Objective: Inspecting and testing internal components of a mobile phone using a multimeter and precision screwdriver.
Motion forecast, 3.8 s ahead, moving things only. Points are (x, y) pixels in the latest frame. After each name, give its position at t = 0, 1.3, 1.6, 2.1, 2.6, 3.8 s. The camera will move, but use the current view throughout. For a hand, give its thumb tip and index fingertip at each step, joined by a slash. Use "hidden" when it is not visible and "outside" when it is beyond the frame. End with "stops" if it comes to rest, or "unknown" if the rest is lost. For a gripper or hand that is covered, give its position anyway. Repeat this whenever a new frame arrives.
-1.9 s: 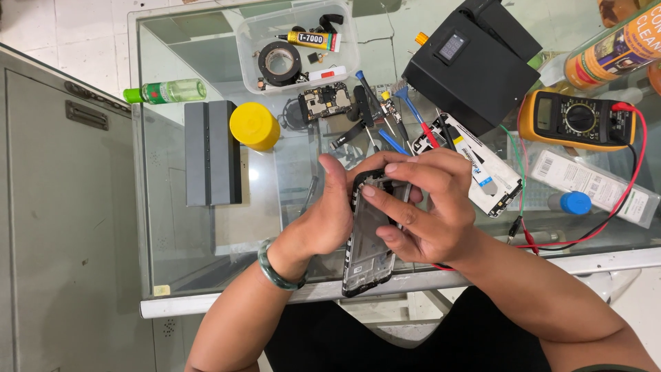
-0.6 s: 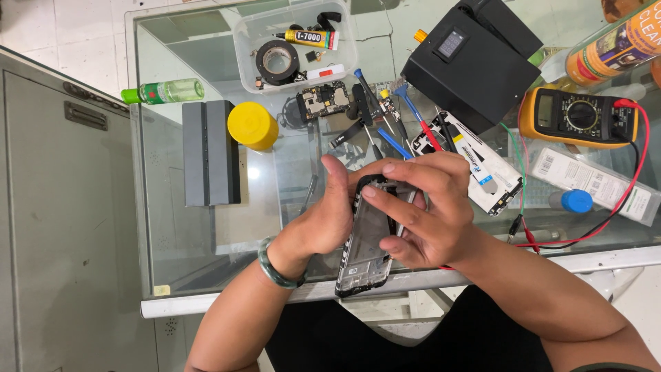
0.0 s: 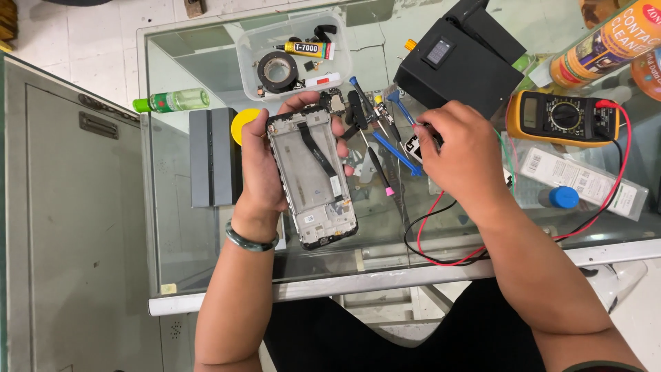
opened phone frame with flex cable: (312, 176) (316, 175) (336, 189) (371, 223) stops
black multimeter probe: (435, 135) (443, 113) (435, 141) (428, 189) (421, 181) (421, 185)
left hand: (267, 110)/(317, 102) (264, 110)/(346, 100) (297, 126)/(375, 120) (362, 155)/(426, 175) (367, 157)/(428, 181) (363, 157)/(419, 168)
right hand: (421, 127)/(421, 124) (446, 129)/(452, 120) (450, 161)/(435, 154) (469, 209)/(444, 189) (451, 185)/(435, 180) (442, 200)/(425, 186)

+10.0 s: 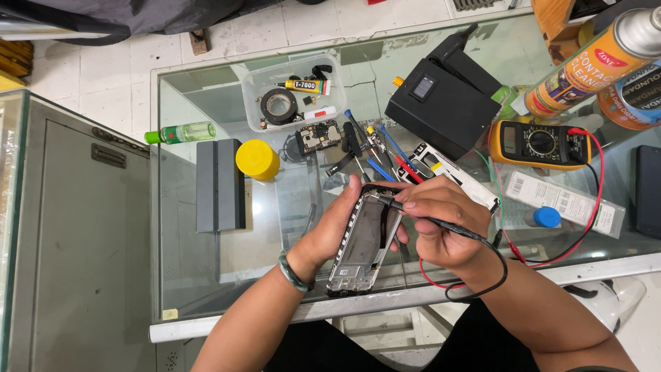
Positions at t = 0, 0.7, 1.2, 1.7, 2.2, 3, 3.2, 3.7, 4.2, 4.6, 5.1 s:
opened phone frame with flex cable: (365, 241) (364, 241) (365, 241) (356, 228) (358, 233) (358, 237) stops
black multimeter probe: (407, 209) (406, 209) (405, 209) (400, 192) (395, 193) (390, 193) (391, 196) (393, 198) (393, 197) (394, 198) (389, 196)
left hand: (354, 176)/(411, 185) (355, 176)/(411, 185) (353, 177)/(409, 187) (345, 163)/(396, 171) (352, 169)/(396, 177) (360, 170)/(398, 186) (354, 169)/(391, 186) (353, 165)/(391, 186) (348, 170)/(390, 180) (350, 171)/(395, 180) (352, 162)/(390, 181)
right hand: (419, 227)/(406, 207) (418, 226)/(406, 208) (416, 227)/(403, 206) (394, 225)/(382, 205) (384, 231)/(375, 209) (382, 229)/(367, 208) (385, 231)/(368, 208) (388, 234)/(370, 211) (392, 226)/(377, 212) (393, 227)/(378, 215) (383, 232)/(365, 213)

